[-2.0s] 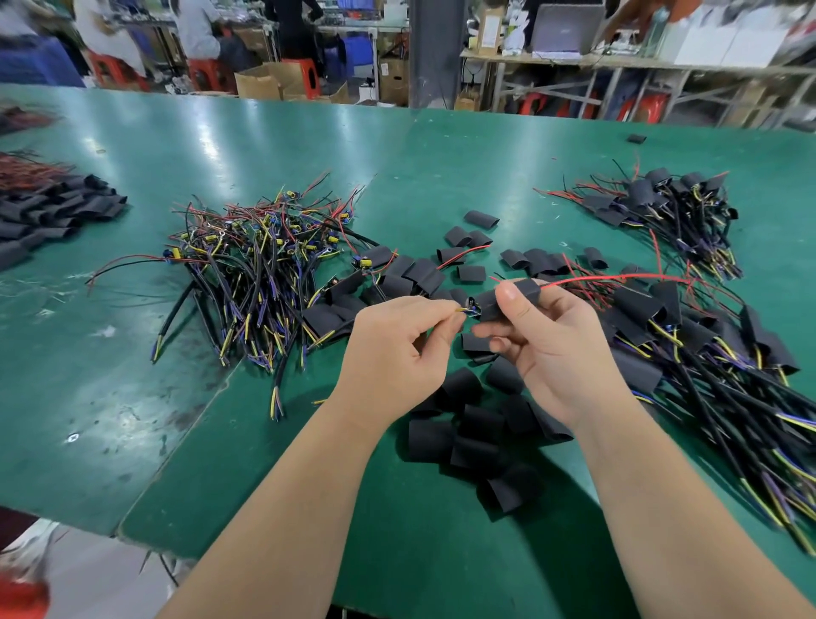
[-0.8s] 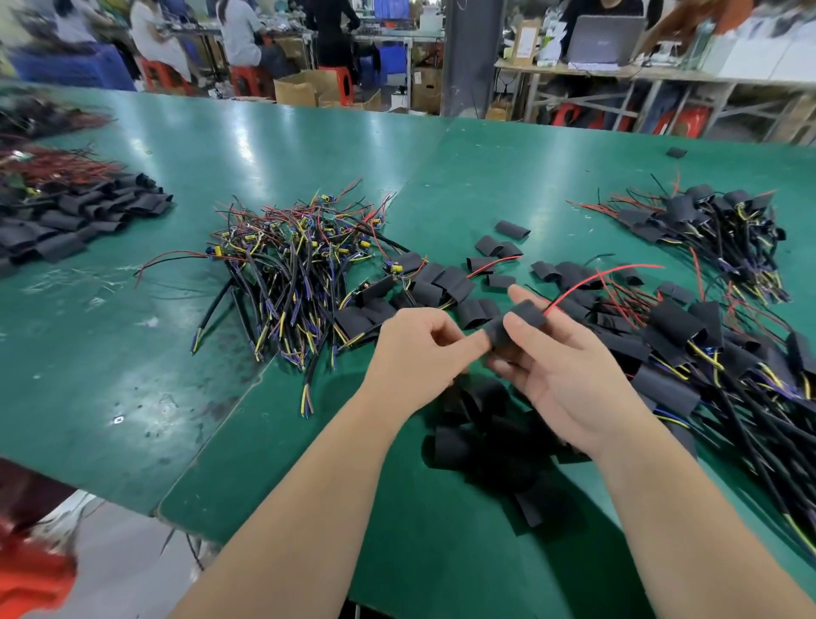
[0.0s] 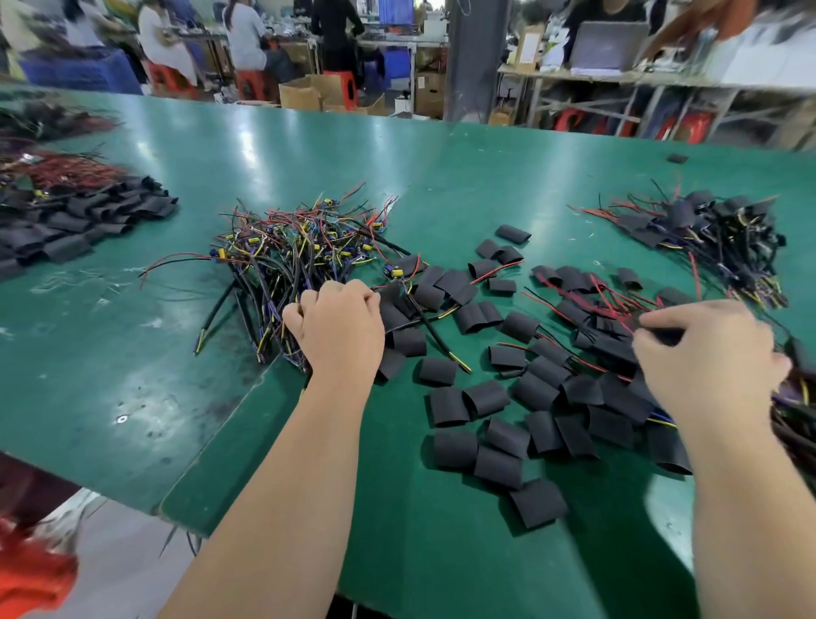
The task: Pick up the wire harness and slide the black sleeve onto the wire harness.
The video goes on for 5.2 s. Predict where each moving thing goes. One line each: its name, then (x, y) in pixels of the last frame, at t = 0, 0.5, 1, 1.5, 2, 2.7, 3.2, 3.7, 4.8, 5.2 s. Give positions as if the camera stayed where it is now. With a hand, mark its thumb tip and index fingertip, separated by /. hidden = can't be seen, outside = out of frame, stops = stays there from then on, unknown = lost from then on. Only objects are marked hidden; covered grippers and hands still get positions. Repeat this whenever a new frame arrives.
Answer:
wire harness with circuit board: hidden hidden hidden (348, 261) (381, 262) (483, 329) (517, 340) (450, 308) (457, 303) (472, 316)
black sleeve: hidden hidden hidden hidden hidden (505, 356) (555, 375) (513, 360) (629, 280) (639, 272)
left hand: (367, 287)/(364, 293) (389, 287)/(381, 304) (342, 305)/(345, 317) (337, 281)/(340, 282) (357, 271)/(362, 269) (462, 317)/(469, 314) (496, 344)/(503, 300) (425, 307)/(428, 330) (437, 302)/(458, 327) (450, 312)/(469, 338)
right hand: (644, 335)/(636, 321) (581, 327)/(565, 318) (567, 332)/(550, 322) (547, 337)/(531, 331) (390, 329)/(397, 311) (501, 302)/(493, 301) (547, 311)/(532, 319) (494, 375)/(515, 323) (622, 299)/(628, 286) (662, 281)/(627, 270)

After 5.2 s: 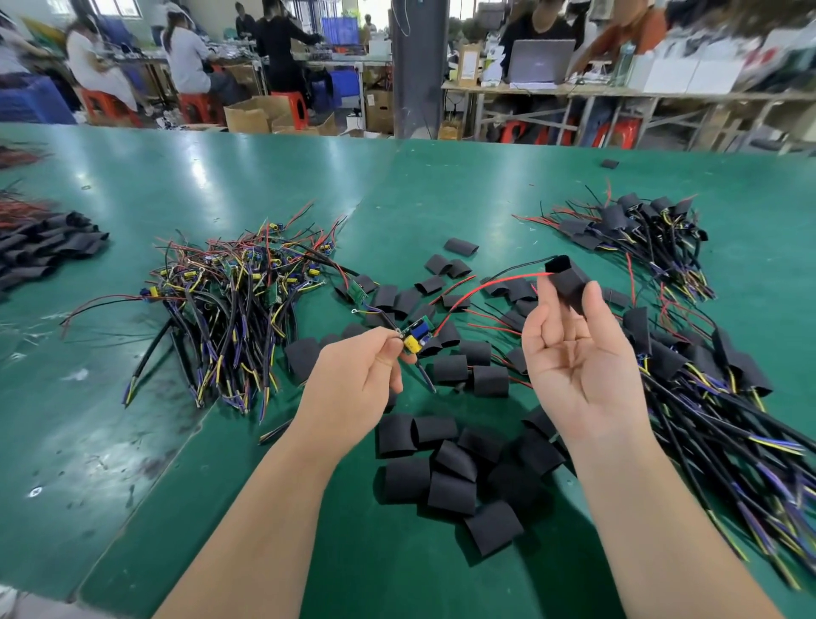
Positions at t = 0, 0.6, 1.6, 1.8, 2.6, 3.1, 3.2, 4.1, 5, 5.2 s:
wire harness with circuit board: (416, 337) (427, 351) (429, 327) (432, 326) (525, 289) (601, 367) hidden hidden hidden hidden
black sleeve: (569, 281) (556, 289) (469, 322) (470, 323) (536, 263) (577, 352) hidden hidden hidden hidden
wire harness with circuit board: hidden hidden hidden hidden hidden (273, 297) (275, 299) (463, 322) (397, 313) (396, 315)
left hand: (392, 336)/(415, 360) (405, 346)/(418, 377) (404, 325)/(417, 312) (410, 330)/(419, 307) (370, 310)/(376, 315) (308, 345)/(285, 331) (297, 342)/(293, 345) (393, 341)/(411, 333) (375, 323)/(375, 332) (369, 323)/(375, 331)
right hand: (589, 290)/(560, 279) (578, 290)/(556, 293) (468, 337)/(463, 320) (469, 333)/(464, 320) (532, 272)/(537, 275) (590, 333)/(590, 314) (564, 330)/(558, 321) (452, 345)/(453, 310) (434, 399)/(442, 391) (398, 476)/(391, 415)

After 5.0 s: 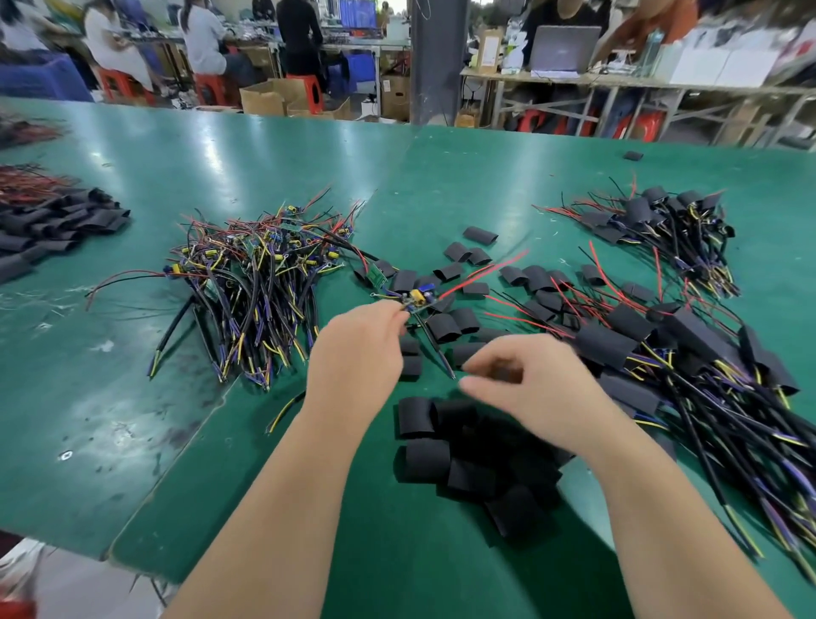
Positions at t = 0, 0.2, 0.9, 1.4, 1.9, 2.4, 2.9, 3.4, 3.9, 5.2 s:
wire harness with circuit board: (420, 297) (419, 299) (432, 299) (440, 305) (444, 318) (460, 313) (469, 312) (460, 324) (466, 315) (570, 281)
black sleeve: hidden (447, 417) (562, 327) (609, 285) (606, 276) (508, 310) (509, 303) (480, 323) (491, 313) (590, 267)
left hand: (397, 306)/(397, 316) (392, 306)/(397, 314) (400, 309)/(407, 317) (402, 312)/(411, 309) (406, 321)/(418, 319) (426, 319)/(430, 318) (435, 319)/(445, 324) (436, 334)/(445, 333) (446, 319)/(452, 302) (390, 287)/(389, 271)
right hand: (455, 383)/(463, 376) (417, 457)/(410, 397) (540, 302)/(583, 324) (626, 276)/(602, 277) (629, 267)/(607, 272) (525, 304)/(518, 301) (515, 313)/(515, 288) (469, 333)/(469, 308) (497, 315)/(481, 312) (596, 249)/(605, 267)

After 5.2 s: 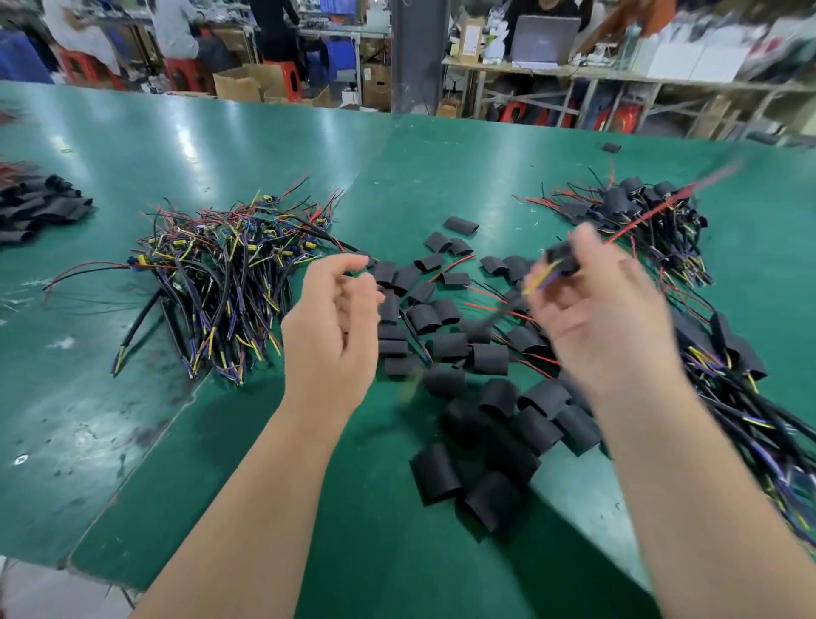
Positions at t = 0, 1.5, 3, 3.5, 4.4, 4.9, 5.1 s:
wire harness with black sleeve: hidden (417, 293) (417, 293) (417, 293) (417, 293) (383, 295) (400, 278)
left hand: (366, 276)/(365, 260) (420, 317)/(428, 325) (331, 328)/(300, 296) (280, 326)/(286, 311) (324, 312)/(318, 324) (331, 294)/(335, 301) (327, 287)/(337, 294)
right hand: (574, 237)/(583, 255) (557, 373)/(584, 347) (459, 369)/(462, 355) (446, 339)/(440, 337) (386, 340)/(412, 348) (411, 321)/(423, 338) (436, 300)/(426, 309)

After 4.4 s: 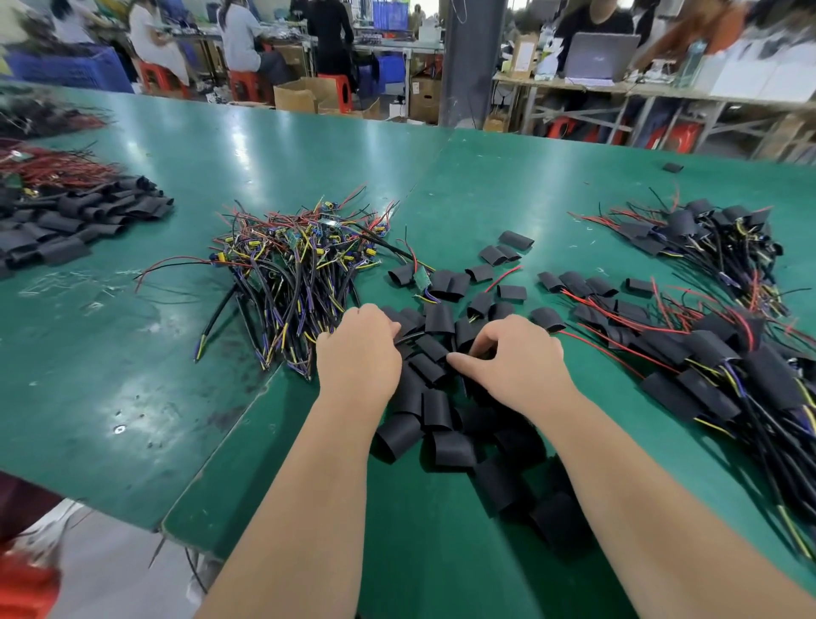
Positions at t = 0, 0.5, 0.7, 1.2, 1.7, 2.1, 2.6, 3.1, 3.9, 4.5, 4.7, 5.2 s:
wire harness with black sleeve: (479, 306) (446, 305) (467, 290) (565, 286) (724, 278) hidden hidden hidden hidden hidden hidden hidden
wire harness with circuit board: (422, 277) (422, 277) (422, 277) (422, 277) (422, 277) (422, 277) (406, 286) (395, 261) (424, 300) (417, 312) (419, 290) (488, 316)
left hand: (387, 317)/(379, 329) (397, 301)/(400, 308) (397, 294)/(405, 301) (430, 297)/(437, 337) (409, 301)/(402, 332) (412, 302)/(406, 334) (391, 267)/(411, 301) (400, 267)/(404, 263) (398, 307)/(415, 315) (397, 316)/(391, 341) (387, 292)/(401, 311) (464, 325)/(475, 308)
right hand: (446, 349)/(471, 359) (472, 333)/(483, 350) (499, 314)/(488, 321) (565, 268)/(558, 278) (679, 293)/(706, 272) (450, 335)/(453, 313) (451, 347)/(452, 314) (427, 378)/(429, 348) (466, 319)/(451, 308) (431, 342)/(464, 317) (431, 346)/(443, 335) (501, 320)/(494, 302)

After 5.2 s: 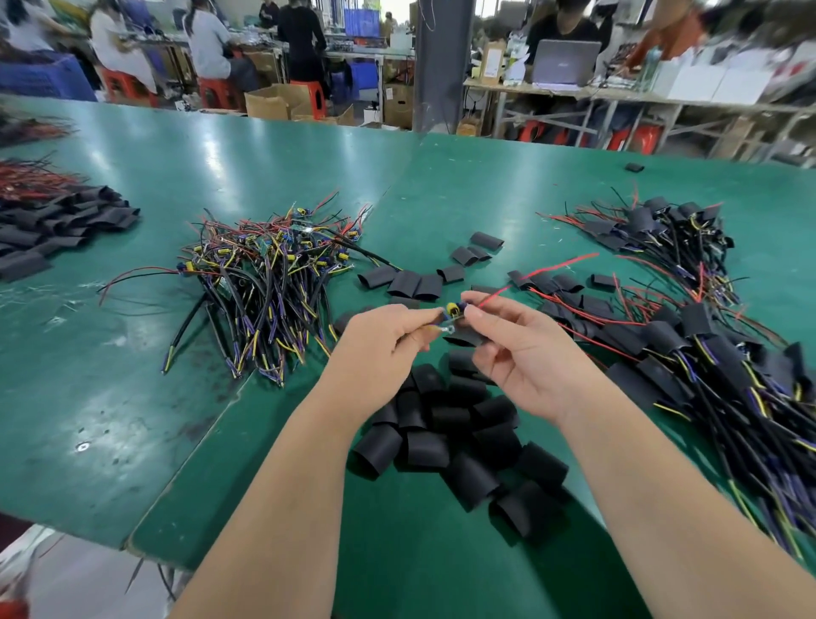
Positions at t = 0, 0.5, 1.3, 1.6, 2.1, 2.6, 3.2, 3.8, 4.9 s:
wire harness with circuit board: (453, 314) (471, 338) (443, 316) (450, 319) (441, 314) (432, 313) (446, 312) (479, 323) (472, 331)
black sleeve: hidden (498, 331) (582, 302) (637, 279) (630, 272) (611, 275) (556, 295) (515, 313) (503, 326)
left hand: (433, 324)/(443, 307) (449, 342)/(459, 335) (418, 322)/(427, 332) (422, 325)/(431, 336) (413, 321)/(423, 330) (407, 319)/(416, 329) (420, 321)/(431, 326) (451, 330)/(464, 338) (445, 336)/(452, 348)
right hand: (467, 317)/(460, 301) (474, 355)/(474, 324) (597, 288)/(591, 277) (673, 267)/(621, 263) (697, 260)/(603, 249) (659, 259)/(594, 249) (564, 294)/(555, 278) (518, 321)/(520, 294) (498, 327)/(489, 312)

